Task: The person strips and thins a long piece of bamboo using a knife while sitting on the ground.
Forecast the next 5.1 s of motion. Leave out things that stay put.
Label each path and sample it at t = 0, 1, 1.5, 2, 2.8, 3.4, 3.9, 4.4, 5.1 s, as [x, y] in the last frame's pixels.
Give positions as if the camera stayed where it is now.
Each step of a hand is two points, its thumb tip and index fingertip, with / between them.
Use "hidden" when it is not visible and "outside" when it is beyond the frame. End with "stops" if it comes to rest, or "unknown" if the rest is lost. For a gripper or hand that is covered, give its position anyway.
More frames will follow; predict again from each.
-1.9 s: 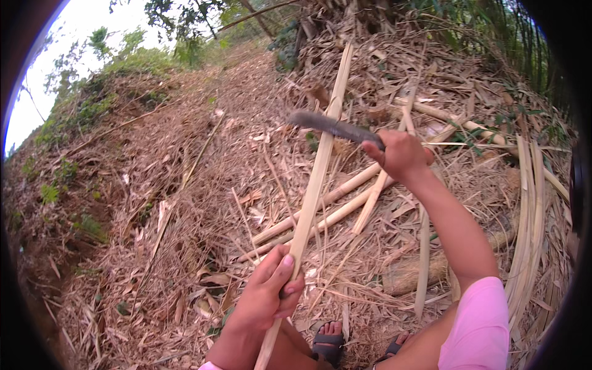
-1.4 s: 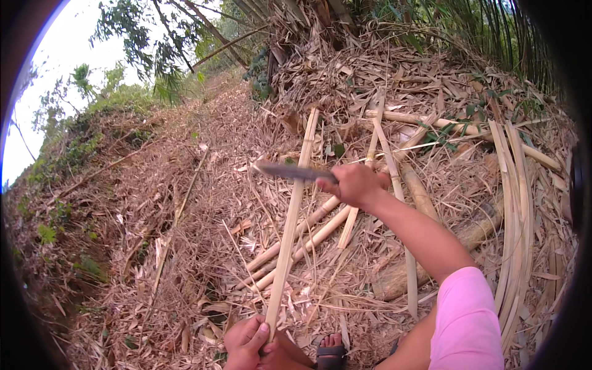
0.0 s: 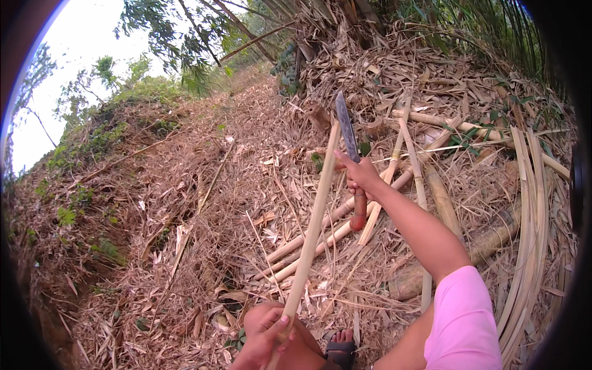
machete with reddish handle: [353, 157] [346, 158] [346, 149] [308, 253] [306, 273] [318, 251] [325, 227] [309, 227] [343, 203]
long flat bamboo strip: [304, 264] [314, 254] [314, 250] [310, 244] [304, 254] [317, 249] [315, 245] [309, 244] [332, 230]
left hand: [284, 315]/[293, 316] [301, 311]/[304, 325] [301, 281]/[313, 291] [309, 259]/[317, 262] [304, 274]/[305, 287] [319, 257]/[327, 264] [312, 245]/[328, 241] [305, 244]/[321, 249] [326, 231]/[341, 234]
right hand: [337, 154]/[341, 170] [329, 163]/[330, 171] [336, 157]/[339, 174] [307, 259]/[334, 252] [307, 280]/[335, 260] [312, 265]/[342, 251] [321, 240]/[345, 224] [304, 240]/[329, 230] [340, 218]/[357, 203]

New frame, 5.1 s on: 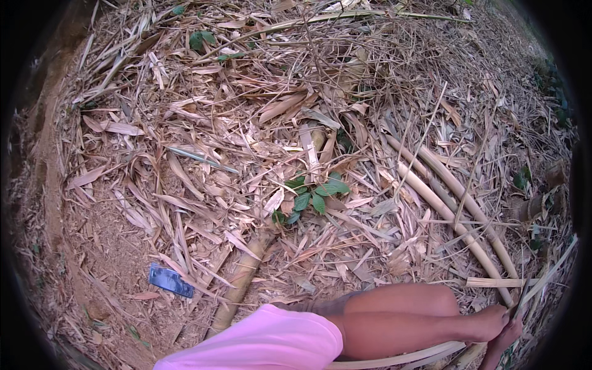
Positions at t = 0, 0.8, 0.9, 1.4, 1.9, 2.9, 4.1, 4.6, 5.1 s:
machete with reddish handle: [518, 305] [490, 343] [487, 346] hidden [520, 344] [498, 356] hidden [487, 348] [509, 339]
long flat bamboo strip: [504, 317] [486, 349] [487, 356] [490, 362] [498, 342] [495, 360] [497, 363] [503, 347] [499, 352]
left hand: [506, 315]/[498, 322] [480, 359]/[469, 364] [481, 364]/[468, 369] outside [494, 344]/[488, 351] [481, 368]/outside outside [475, 359]/[465, 367] [478, 360]/outside
right hand: [510, 320]/[512, 308] [483, 354]/[489, 355] [479, 355]/[487, 355] unknown

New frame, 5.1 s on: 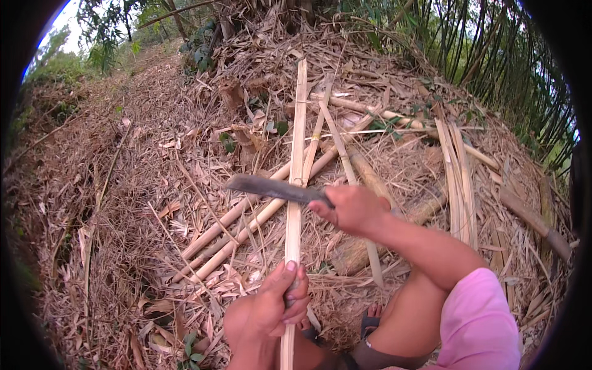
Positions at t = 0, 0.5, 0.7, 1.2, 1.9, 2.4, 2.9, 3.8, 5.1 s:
machete with reddish handle: [303, 195] [315, 219] [305, 197] [318, 185] [289, 250] [295, 250] [294, 248] [293, 260] [298, 232]
long flat bamboo strip: [293, 227] [299, 228] [304, 232] [300, 222] [270, 233] [270, 228] [277, 229] [287, 234] [291, 225]
left hand: [293, 262]/[305, 273] [296, 264]/[307, 275] [299, 268]/[310, 282] [296, 264]/[309, 281] [271, 260]/[279, 257] [271, 260]/[278, 257] [280, 260]/[288, 261] [292, 268]/[297, 277] [287, 267]/[297, 279]
right hand: [310, 210]/[335, 207] [323, 227]/[348, 214] [317, 216]/[339, 204] [329, 201]/[346, 195] [311, 266]/[307, 243] [329, 262]/[307, 240] [325, 255]/[325, 239] [304, 270]/[331, 235] [309, 224]/[334, 205]

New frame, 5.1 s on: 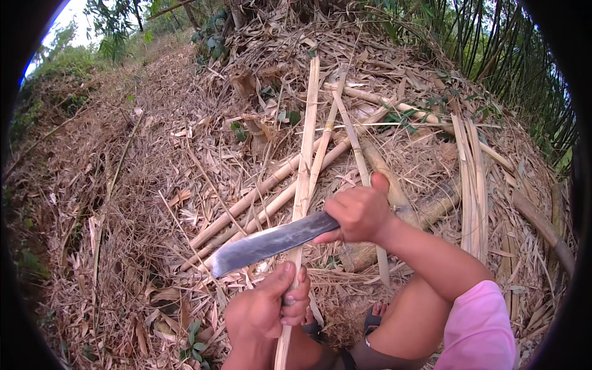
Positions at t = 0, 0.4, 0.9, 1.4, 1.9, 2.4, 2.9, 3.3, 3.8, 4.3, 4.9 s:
machete with reddish handle: [305, 228] [335, 166] [349, 156] [327, 160] [319, 213] [363, 155] [389, 141] [372, 138] [324, 172] [324, 182] [326, 178]
long flat bamboo strip: [298, 222] [307, 235] [317, 231] [297, 239] [298, 255] [318, 268] [320, 268] [290, 233] [288, 222] [310, 213] [312, 217]
left hand: [291, 265]/[300, 278] [299, 270]/[308, 284] [307, 277]/[312, 288] [285, 292]/[290, 305] [287, 323]/[291, 329] [293, 352]/[292, 359] [295, 360]/[295, 369] [286, 256]/[293, 268] [290, 212]/[302, 212] [313, 225]/[322, 236] [315, 234]/[323, 242]
right hand: [317, 221]/[344, 202] [348, 174]/[370, 167] [353, 167]/[375, 169] [336, 173]/[356, 166] [327, 198]/[346, 188] [362, 163]/[379, 166] [395, 145]/[400, 162] [375, 140]/[370, 170] [336, 182]/[350, 202] [329, 193]/[354, 185] [332, 202]/[357, 190]

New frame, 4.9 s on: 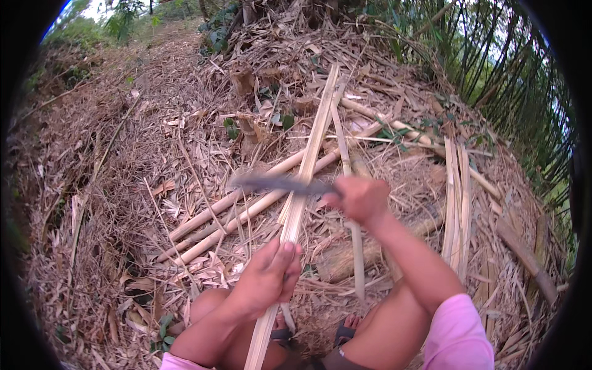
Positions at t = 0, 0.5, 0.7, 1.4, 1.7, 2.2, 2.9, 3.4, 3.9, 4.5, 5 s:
machete with reddish handle: [310, 188] [310, 191] [338, 157] [326, 186] [317, 187] [343, 186] [357, 153] [291, 168] [255, 217] [290, 187] [299, 162]
long flat bamboo strip: [291, 227] [287, 231] [289, 242] [280, 257] [275, 267] [274, 283] [249, 277] [205, 236] [83, 114] [108, 122] [105, 204]
left hand: [293, 243]/[300, 252] [288, 247]/[294, 258] [284, 267]/[288, 280] [258, 331]/[262, 337] [254, 349]/[258, 354] [242, 357]/[245, 363] outside [199, 267]/[209, 278] [79, 74]/[93, 77] [78, 106]/[95, 95] [71, 222]/[67, 205]
right hand: [313, 213]/[340, 203] [315, 207]/[339, 204] [342, 168]/[357, 176] [324, 201]/[347, 199] [328, 183]/[346, 186] [339, 186]/[357, 191] [363, 161]/[367, 181] [301, 182]/[310, 214] [234, 243]/[266, 260] [259, 214]/[284, 222] [275, 196]/[294, 196]

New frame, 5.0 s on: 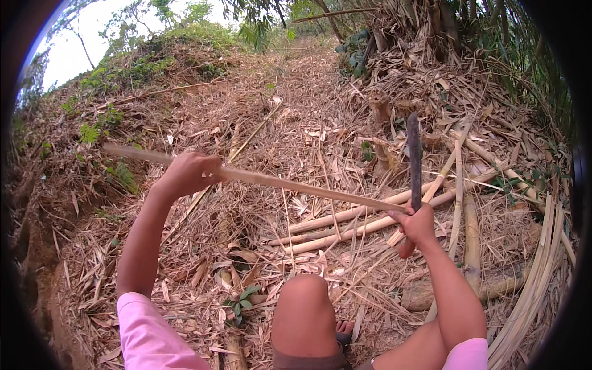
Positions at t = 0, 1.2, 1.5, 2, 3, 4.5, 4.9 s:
machete with reddish handle: [416, 190] [396, 220] [404, 214] [376, 241] [411, 224] [457, 196] [452, 197]
long flat bamboo strip: [259, 179] [382, 245] [378, 246] [374, 247] [374, 264] [336, 268] [373, 267]
left hand: [222, 181]/[221, 169] [375, 263]/[371, 278] [369, 269]/[364, 283] [365, 269]/[359, 285] [349, 307]/[344, 322] [272, 348]/[268, 361] [302, 348]/[294, 344]
right hand: [392, 213]/[406, 217] [415, 234]/[415, 235] [423, 228]/[422, 232] [406, 235]/[408, 238] [430, 235]/[428, 235] [449, 209]/[452, 214] [435, 192]/[432, 199]

